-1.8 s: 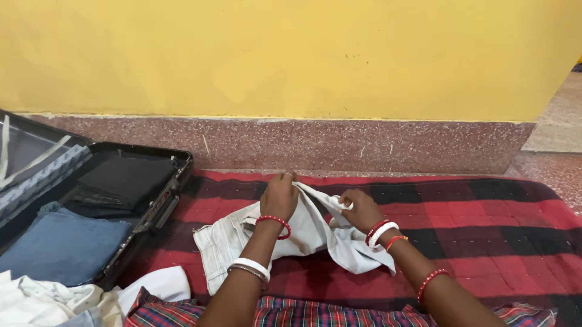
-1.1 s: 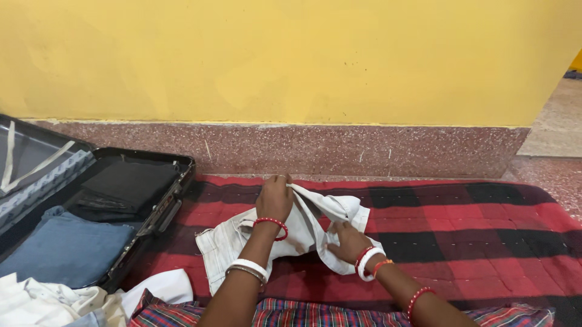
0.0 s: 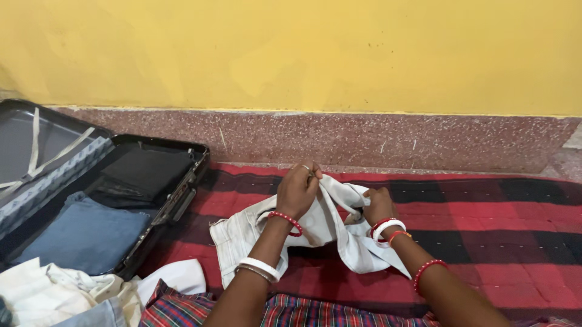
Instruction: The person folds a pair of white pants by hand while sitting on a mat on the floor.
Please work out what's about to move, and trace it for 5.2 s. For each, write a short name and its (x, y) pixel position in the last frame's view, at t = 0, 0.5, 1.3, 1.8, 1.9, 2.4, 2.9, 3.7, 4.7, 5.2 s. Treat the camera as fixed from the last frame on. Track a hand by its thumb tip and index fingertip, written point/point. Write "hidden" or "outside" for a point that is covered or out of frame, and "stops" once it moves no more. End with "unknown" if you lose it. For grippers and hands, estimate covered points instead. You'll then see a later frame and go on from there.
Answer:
white pants: (315, 222) (314, 222) (310, 222) (308, 227) (308, 227) (310, 228) (312, 231) (314, 227) (312, 223) (334, 191)
left hand: (315, 176)/(315, 175) (312, 176)/(313, 174) (300, 176)/(300, 171) (303, 178)/(305, 174) (303, 178)/(305, 175) (308, 181)/(309, 179) (315, 185)/(317, 183) (312, 180)/(313, 178) (297, 170)/(298, 168) (302, 170)/(301, 166)
right hand: (366, 209)/(365, 196) (384, 200)/(381, 197) (345, 214)/(346, 207) (324, 199)/(326, 194) (324, 198)/(325, 192) (326, 194)/(336, 188) (327, 185)/(350, 176) (366, 188)/(367, 183) (333, 235)/(341, 221) (386, 182)/(389, 179)

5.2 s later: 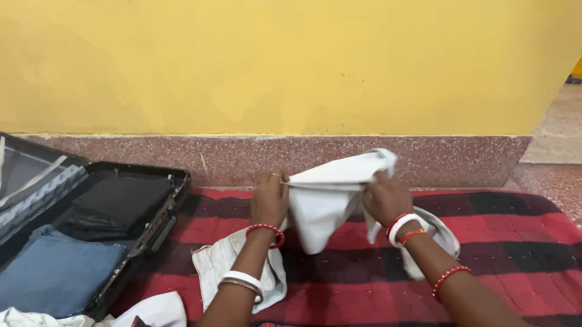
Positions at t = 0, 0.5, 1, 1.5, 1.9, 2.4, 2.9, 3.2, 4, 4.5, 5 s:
white pants: (316, 204) (307, 232) (319, 226) (318, 227) (314, 237) (318, 240) (313, 239) (313, 240) (309, 243) (306, 242) (289, 232)
left hand: (285, 185)/(284, 181) (291, 217)/(293, 199) (317, 222)/(314, 210) (314, 218)/(313, 207) (301, 209)/(303, 200) (308, 206)/(316, 202) (296, 199)/(305, 192) (298, 199)/(306, 191) (290, 189)/(293, 179) (290, 189)/(294, 178) (270, 210)/(269, 197)
right hand: (365, 193)/(367, 191) (334, 222)/(335, 220) (335, 221)/(338, 217) (346, 217)/(347, 211) (346, 237)/(342, 229) (345, 222)/(353, 212) (371, 206)/(370, 213) (336, 215)/(341, 213) (333, 220)/(332, 207) (316, 229)/(321, 220) (342, 209)/(342, 207)

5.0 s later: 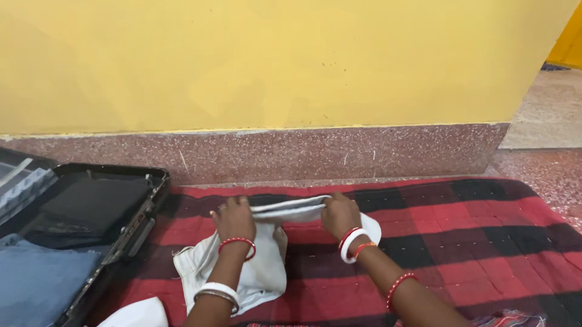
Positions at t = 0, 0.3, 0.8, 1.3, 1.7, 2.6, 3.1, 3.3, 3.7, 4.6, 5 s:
white pants: (271, 236) (248, 249) (238, 250) (245, 245) (245, 249) (245, 248) (246, 249) (249, 247) stops
left hand: (251, 214)/(249, 200) (297, 218)/(299, 208) (277, 222)/(277, 216) (313, 212)/(314, 204) (307, 204)/(310, 205) (310, 206)/(302, 188) (311, 195)/(309, 190) (315, 198)/(314, 196) (321, 211)/(324, 207) (307, 216)/(306, 197) (322, 212)/(321, 195)
right hand: (325, 210)/(324, 207) (311, 221)/(307, 216) (336, 218)/(329, 216) (318, 212)/(317, 206) (317, 212)/(316, 206) (321, 211)/(320, 202) (324, 208)/(325, 200) (330, 209)/(328, 200) (335, 210)/(329, 192) (340, 198)/(350, 197) (327, 204)/(338, 197)

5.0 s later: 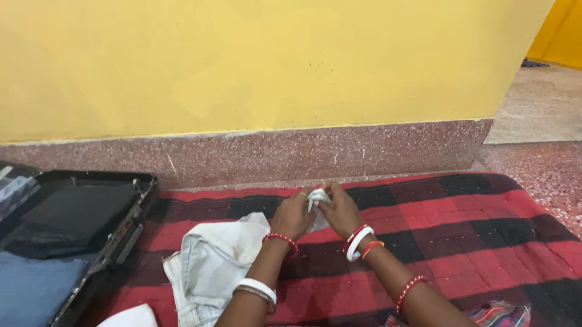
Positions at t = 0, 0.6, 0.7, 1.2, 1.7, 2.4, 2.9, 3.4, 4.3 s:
white pants: (241, 247) (241, 246) (241, 246) (241, 247) (244, 245) (249, 246) (246, 248) (249, 247) (249, 238)
left hand: (311, 208)/(310, 191) (303, 204)/(306, 194) (299, 204)/(303, 194) (313, 211)/(314, 198) (302, 215)/(297, 202) (316, 210)/(320, 194) (317, 202)/(319, 186) (315, 203)/(319, 191) (302, 216)/(303, 210)
right hand: (316, 200)/(327, 192) (316, 203)/(320, 195) (321, 203)/(324, 196) (323, 209)/(319, 193) (337, 190)/(339, 183) (347, 182)/(351, 170) (329, 194)/(334, 183) (327, 193)/(333, 187) (361, 180)/(360, 173)

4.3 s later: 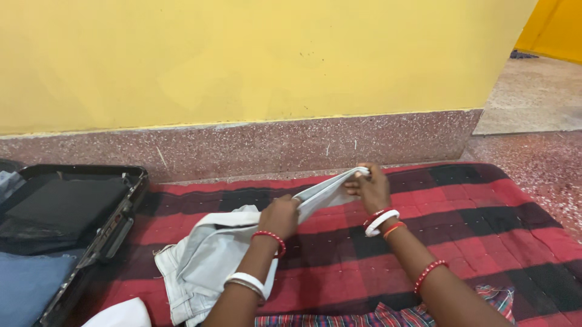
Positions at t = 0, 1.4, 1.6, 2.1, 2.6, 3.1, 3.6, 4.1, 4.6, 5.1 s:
white pants: (246, 234) (292, 236) (302, 246) (301, 231) (260, 239) (295, 221) (302, 229) (285, 237) (278, 219) (288, 211)
left hand: (299, 212)/(300, 206) (294, 197)/(297, 194) (325, 217)/(316, 206) (293, 215)/(299, 204) (303, 215)/(300, 196) (294, 218)/(293, 204) (293, 214)/(296, 209) (287, 208)/(284, 201) (279, 219)/(272, 199) (279, 249)/(277, 219)
right hand: (358, 175)/(358, 168) (347, 186)/(353, 179) (356, 183)/(363, 177) (372, 186)/(377, 170) (310, 239)/(300, 188) (352, 189)/(353, 171) (350, 198)/(352, 178) (297, 227)/(290, 189) (309, 185)/(312, 173) (346, 171)/(349, 160)

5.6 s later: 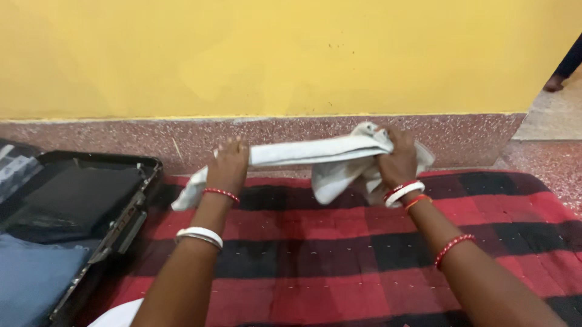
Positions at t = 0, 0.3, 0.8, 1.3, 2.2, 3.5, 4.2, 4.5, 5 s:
white pants: (305, 156) (314, 218) (306, 224) (306, 214) (307, 242) (306, 243) (319, 246) stops
left hand: (244, 163)/(244, 150) (256, 245)/(267, 229) (265, 264)/(274, 243) (233, 251)/(234, 227) (257, 259)/(246, 252) (285, 248)/(278, 230) (300, 250)/(292, 232) (272, 251)/(264, 233) (264, 253)/(255, 237)
right hand: (384, 153)/(383, 133) (403, 224)/(393, 204) (334, 233)/(331, 218) (302, 260)/(293, 237) (317, 258)/(318, 251) (328, 231)/(334, 212) (410, 239)/(422, 222) (370, 239)/(392, 223) (299, 249)/(300, 229)

